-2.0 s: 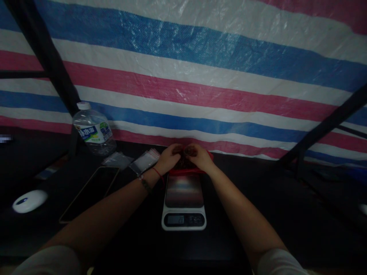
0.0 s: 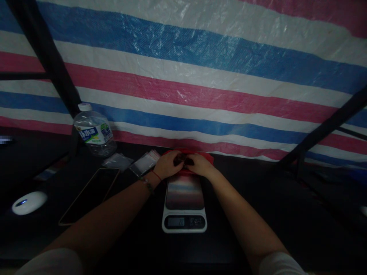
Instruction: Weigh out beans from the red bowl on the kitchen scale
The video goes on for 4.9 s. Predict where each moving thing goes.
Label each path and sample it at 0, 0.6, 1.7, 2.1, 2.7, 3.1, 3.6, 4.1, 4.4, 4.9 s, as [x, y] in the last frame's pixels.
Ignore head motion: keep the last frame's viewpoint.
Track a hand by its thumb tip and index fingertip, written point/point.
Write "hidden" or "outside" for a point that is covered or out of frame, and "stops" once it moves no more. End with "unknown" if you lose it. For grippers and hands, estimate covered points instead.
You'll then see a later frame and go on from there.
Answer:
left hand: [183, 164]/[185, 156] [183, 164]/[184, 157] [180, 157]/[179, 151] [181, 159]/[180, 152] [182, 162]/[182, 153] [183, 164]/[184, 156] [185, 165]/[186, 155] [184, 164]/[185, 155] [184, 163]/[185, 153] [183, 160]/[179, 153]
right hand: [187, 166]/[183, 162] [191, 159]/[186, 159] [183, 169]/[179, 165] [184, 169]/[181, 163] [186, 167]/[184, 164] [190, 156]/[187, 156] [188, 158]/[182, 154] stops

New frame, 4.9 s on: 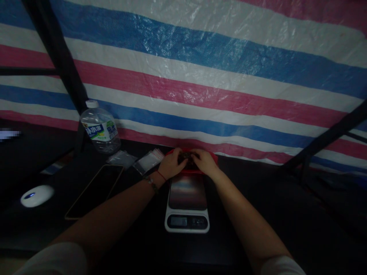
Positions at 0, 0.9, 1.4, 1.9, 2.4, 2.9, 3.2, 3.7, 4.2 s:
left hand: [186, 160]/[183, 153] [188, 163]/[189, 157] [188, 163]/[187, 157] [188, 163]/[188, 152] stops
right hand: [193, 156]/[188, 153] [193, 154]/[192, 157] [195, 150]/[193, 155] [198, 154]/[191, 153] [195, 166]/[192, 166] [192, 166]/[191, 166] [194, 164]/[190, 164] [192, 165]/[189, 166] [193, 152]/[191, 153]

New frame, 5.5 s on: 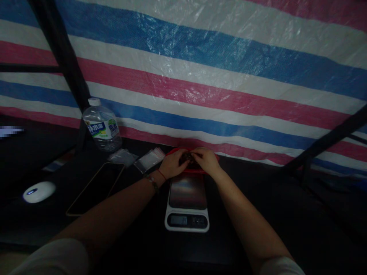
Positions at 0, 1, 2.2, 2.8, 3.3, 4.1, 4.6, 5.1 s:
small clear cup: [186, 157] [187, 159] [194, 179] stops
left hand: [188, 162]/[189, 153] [189, 165]/[190, 152] [193, 176]/[199, 167] [180, 159]/[179, 161] [180, 159]/[181, 159] stops
right hand: [194, 154]/[189, 154] [193, 155]/[189, 156] [194, 166]/[192, 164] [199, 161]/[195, 162] [197, 161]/[193, 159] [195, 162]/[193, 160] [196, 160]/[192, 159] [196, 182]/[190, 170]

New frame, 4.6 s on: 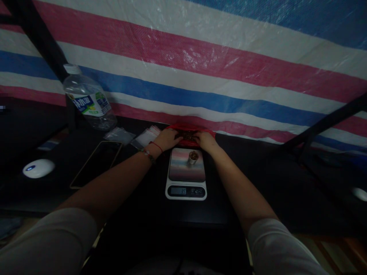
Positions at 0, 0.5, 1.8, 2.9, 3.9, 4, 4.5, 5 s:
small clear cup: [193, 157] [193, 158] [203, 124] [188, 135] [193, 167] stops
left hand: [183, 138]/[180, 136] [182, 137]/[180, 137] [182, 137]/[178, 137] [181, 135]/[184, 134] [193, 152]/[200, 142] [186, 135]/[189, 136] [180, 135]/[181, 137] [180, 135]/[180, 137]
right hand: [195, 138]/[192, 137] [194, 159]/[189, 148] [202, 130]/[201, 116] [196, 134]/[191, 129] [211, 184]/[203, 174] [210, 199]/[203, 184] [204, 203]/[199, 187] [204, 202]/[198, 191]

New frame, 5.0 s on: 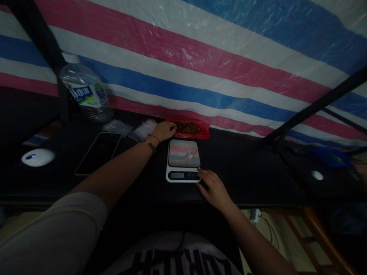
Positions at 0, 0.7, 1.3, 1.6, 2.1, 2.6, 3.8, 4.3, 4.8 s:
small clear cup: [190, 154] [190, 154] [190, 154] [190, 154] [190, 154] [189, 135] [182, 130] [181, 125] [180, 125]
left hand: [176, 128]/[176, 130] [176, 128]/[176, 130] [177, 128]/[177, 130] [179, 128]/[179, 133] [179, 128]/[181, 131] [179, 131]/[179, 130] [180, 131]/[184, 132] [178, 124]/[182, 119] [179, 128]/[182, 120]
right hand: [199, 184]/[194, 175] [199, 184]/[195, 176] [199, 184]/[195, 174] [199, 184]/[194, 174] [204, 174]/[203, 164] [188, 140]/[185, 132] [186, 132]/[181, 125] [187, 127]/[187, 119] [189, 130]/[181, 127]

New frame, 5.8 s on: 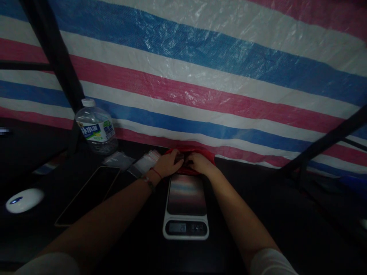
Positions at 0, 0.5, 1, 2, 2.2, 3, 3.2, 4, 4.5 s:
right hand: [189, 165]/[184, 164] [189, 164]/[186, 161] [194, 166]/[188, 164] [189, 157]/[183, 153] [188, 158]/[181, 154] [190, 167]/[184, 164] [191, 162]/[187, 161] [190, 161]/[186, 160] [190, 166]/[186, 166]

